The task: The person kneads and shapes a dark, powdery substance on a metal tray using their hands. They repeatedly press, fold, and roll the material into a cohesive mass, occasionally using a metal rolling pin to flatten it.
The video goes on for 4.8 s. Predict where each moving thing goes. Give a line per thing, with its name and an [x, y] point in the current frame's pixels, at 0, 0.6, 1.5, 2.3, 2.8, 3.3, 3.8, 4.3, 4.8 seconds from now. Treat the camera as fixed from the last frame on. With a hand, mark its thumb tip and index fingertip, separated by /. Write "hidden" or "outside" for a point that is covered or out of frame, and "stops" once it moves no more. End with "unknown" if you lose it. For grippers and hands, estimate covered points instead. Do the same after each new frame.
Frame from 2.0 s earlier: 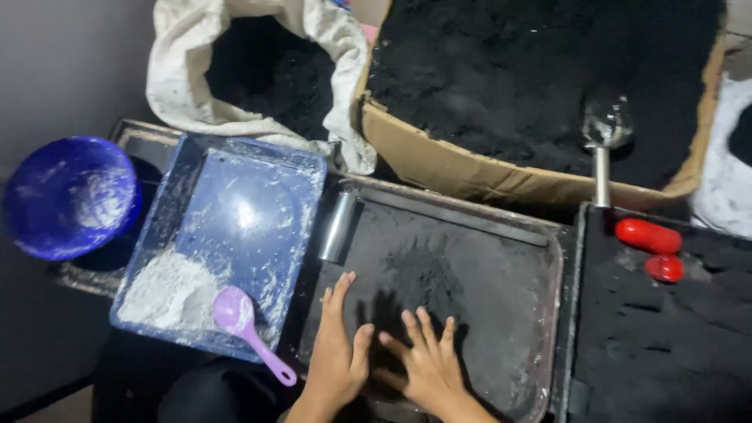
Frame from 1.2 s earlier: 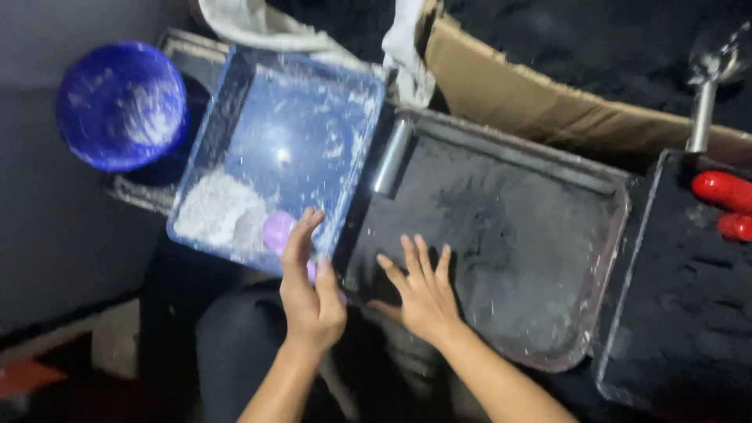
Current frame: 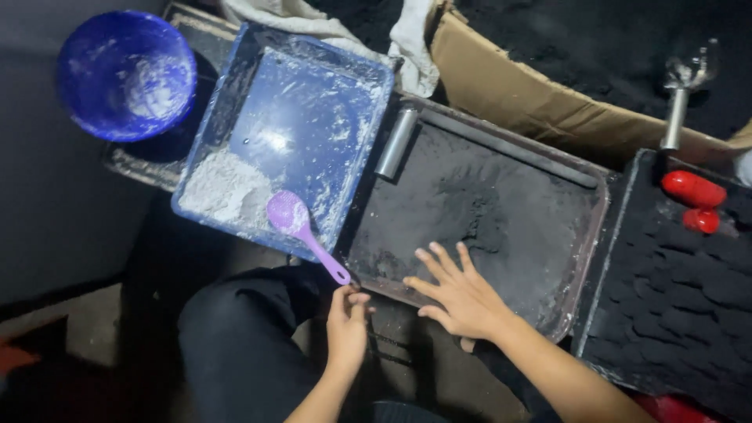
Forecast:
pile of dark charcoal powder mixture: [470, 214] [470, 214] [470, 214] [470, 214] [470, 214] [470, 214] [470, 214] [484, 218] [504, 221]
left hand: [361, 297]/[362, 291] [356, 282]/[365, 281] [419, 322]/[413, 304] [403, 353]/[416, 346] [391, 333]/[396, 334] [389, 335]/[399, 333] [450, 297]/[419, 248] [508, 236]/[479, 191] [512, 191]/[508, 171]
right hand: [419, 312]/[405, 280] [363, 299]/[350, 265] [502, 344]/[489, 309] [458, 329]/[439, 300] [415, 309]/[402, 273] [423, 272]/[428, 237] [487, 287]/[488, 254] [496, 217]/[518, 189] [547, 205]/[561, 183]

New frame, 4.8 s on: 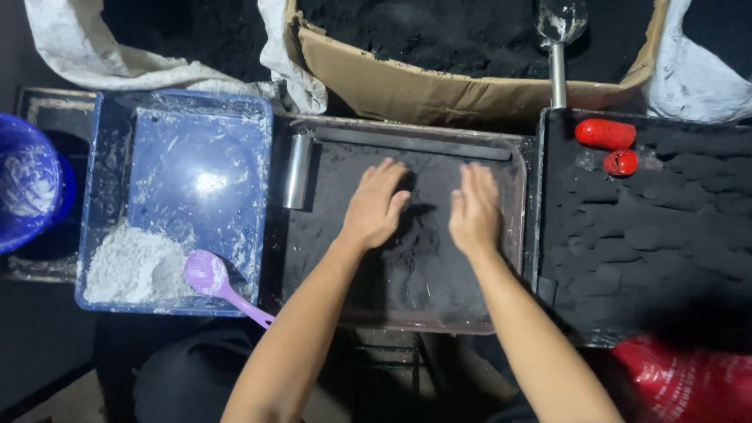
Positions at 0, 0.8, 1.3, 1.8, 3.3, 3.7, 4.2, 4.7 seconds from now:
pile of dark charcoal powder mixture: [414, 223] [394, 217] [390, 220] [389, 224] [390, 222] [391, 227] [395, 227] [386, 230]
left hand: [410, 193]/[406, 171] [378, 228]/[378, 201] [353, 263]/[350, 225] [416, 283]/[366, 228] [405, 262]/[387, 203] [404, 261]/[387, 204] [410, 269]/[373, 208] [406, 271]/[382, 203]
right hand: [457, 192]/[463, 167] [411, 224]/[407, 194] [387, 294]/[380, 247] [395, 205]/[393, 172] [381, 256]/[389, 237] [383, 256]/[389, 235] [416, 227]/[415, 198] [397, 223]/[395, 192]

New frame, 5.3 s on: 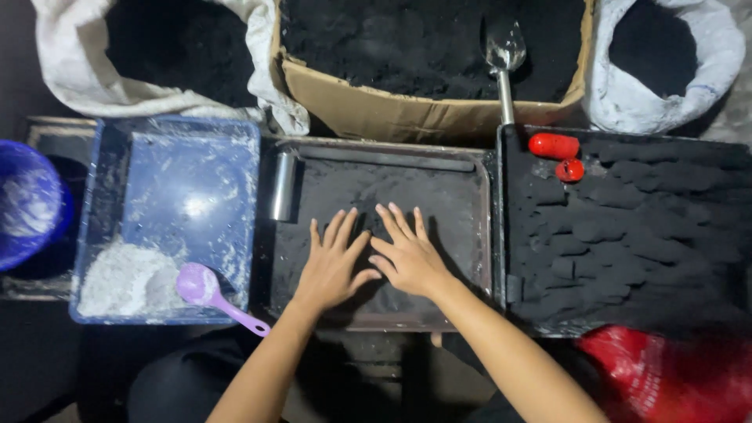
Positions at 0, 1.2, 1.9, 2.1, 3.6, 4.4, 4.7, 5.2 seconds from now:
small charcoal briquette piece: hidden [574, 195] [565, 190] [565, 191] [375, 230] [362, 225] [361, 223] [366, 231]
left hand: [380, 277]/[368, 234] [551, 195]/[580, 195] [549, 193]/[569, 194] [549, 194]/[569, 193] [383, 241]/[381, 215] [371, 227]/[368, 214] [358, 228]/[359, 210] [362, 236]/[364, 227]
right hand: [371, 260]/[372, 244] [464, 299]/[459, 285] [468, 292]/[466, 276] [469, 292]/[466, 276] [384, 245]/[381, 230] [371, 239]/[375, 230] [372, 237]/[376, 221] [382, 241]/[378, 238]

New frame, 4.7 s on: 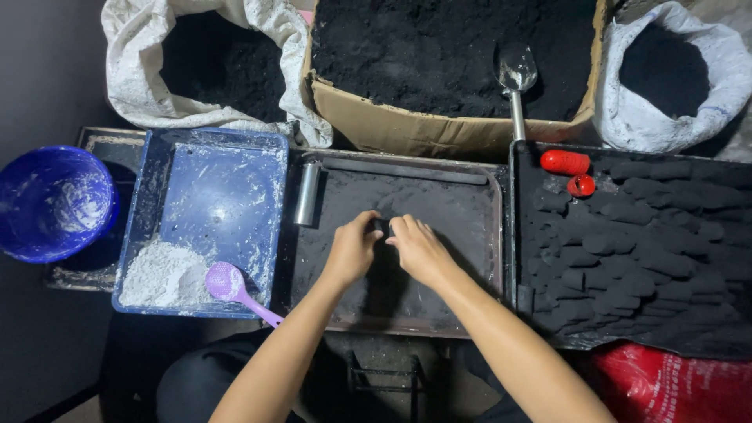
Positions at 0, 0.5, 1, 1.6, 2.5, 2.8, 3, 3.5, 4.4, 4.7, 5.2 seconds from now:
pile of dark charcoal powder mixture: [384, 255] [386, 240] [385, 237] [385, 239] [382, 232] [384, 232] [387, 234] [383, 230] [380, 233] [387, 230] [389, 226]
left hand: [378, 232]/[379, 216] [381, 240]/[383, 232] [374, 235]/[383, 229] [378, 234]/[382, 230] [387, 264]/[376, 218] [373, 258]/[383, 226] [370, 254]/[384, 229] [390, 278]/[376, 222] [380, 266]/[363, 219] [398, 262]/[372, 212] [391, 245]/[382, 218]
right hand: [390, 241]/[394, 227] [399, 246]/[396, 243] [394, 240]/[399, 241] [397, 238]/[394, 224] [383, 245]/[380, 220] [388, 242]/[384, 228] [396, 232]/[387, 226] [382, 264]/[381, 232] [394, 253]/[381, 228] [383, 235]/[391, 209] [395, 229]/[389, 220]

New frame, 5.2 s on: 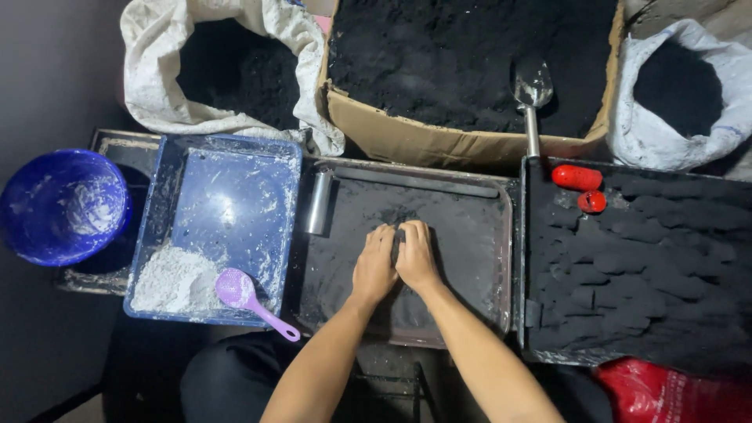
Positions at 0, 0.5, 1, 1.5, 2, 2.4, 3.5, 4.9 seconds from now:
pile of dark charcoal powder mixture: [398, 236] [396, 237] [401, 238] [398, 242] [397, 244] [397, 242] [388, 250] [388, 250]
left hand: [401, 257]/[393, 230] [395, 273]/[394, 238] [385, 261]/[394, 232] [380, 249]/[382, 249] [375, 249]/[380, 240] [381, 247]/[379, 249] [365, 256]/[337, 237] [408, 297]/[381, 231]
right hand: [405, 241]/[400, 232] [403, 265]/[400, 238] [411, 246]/[403, 230] [413, 248]/[415, 241] [413, 247]/[412, 230] [403, 251]/[404, 251] [407, 251]/[418, 226] [389, 231]/[379, 210]

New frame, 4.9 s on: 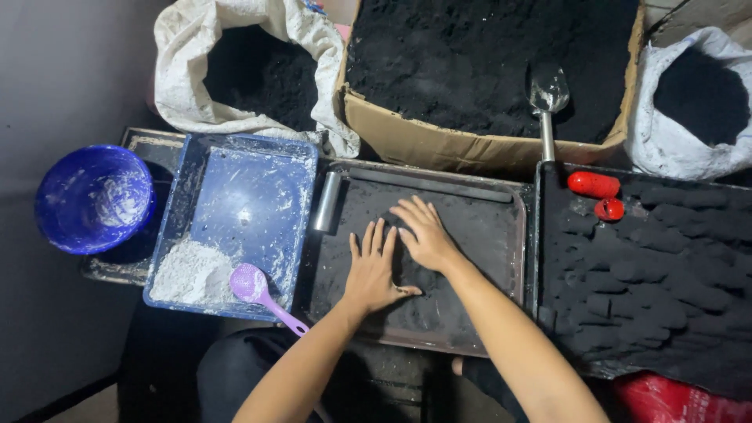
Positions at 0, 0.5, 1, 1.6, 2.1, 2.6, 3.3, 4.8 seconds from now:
left hand: [419, 296]/[394, 230] [418, 285]/[395, 222] [406, 273]/[408, 229] [399, 263]/[413, 238] [423, 282]/[400, 230] [397, 264]/[403, 240] [414, 265]/[405, 223] [402, 260]/[404, 237]
right hand: [401, 231]/[392, 209] [409, 280]/[404, 242] [406, 284]/[409, 232] [429, 251]/[418, 235] [404, 263]/[413, 226] [416, 252]/[412, 234] [406, 254]/[408, 228] [423, 262]/[411, 237]

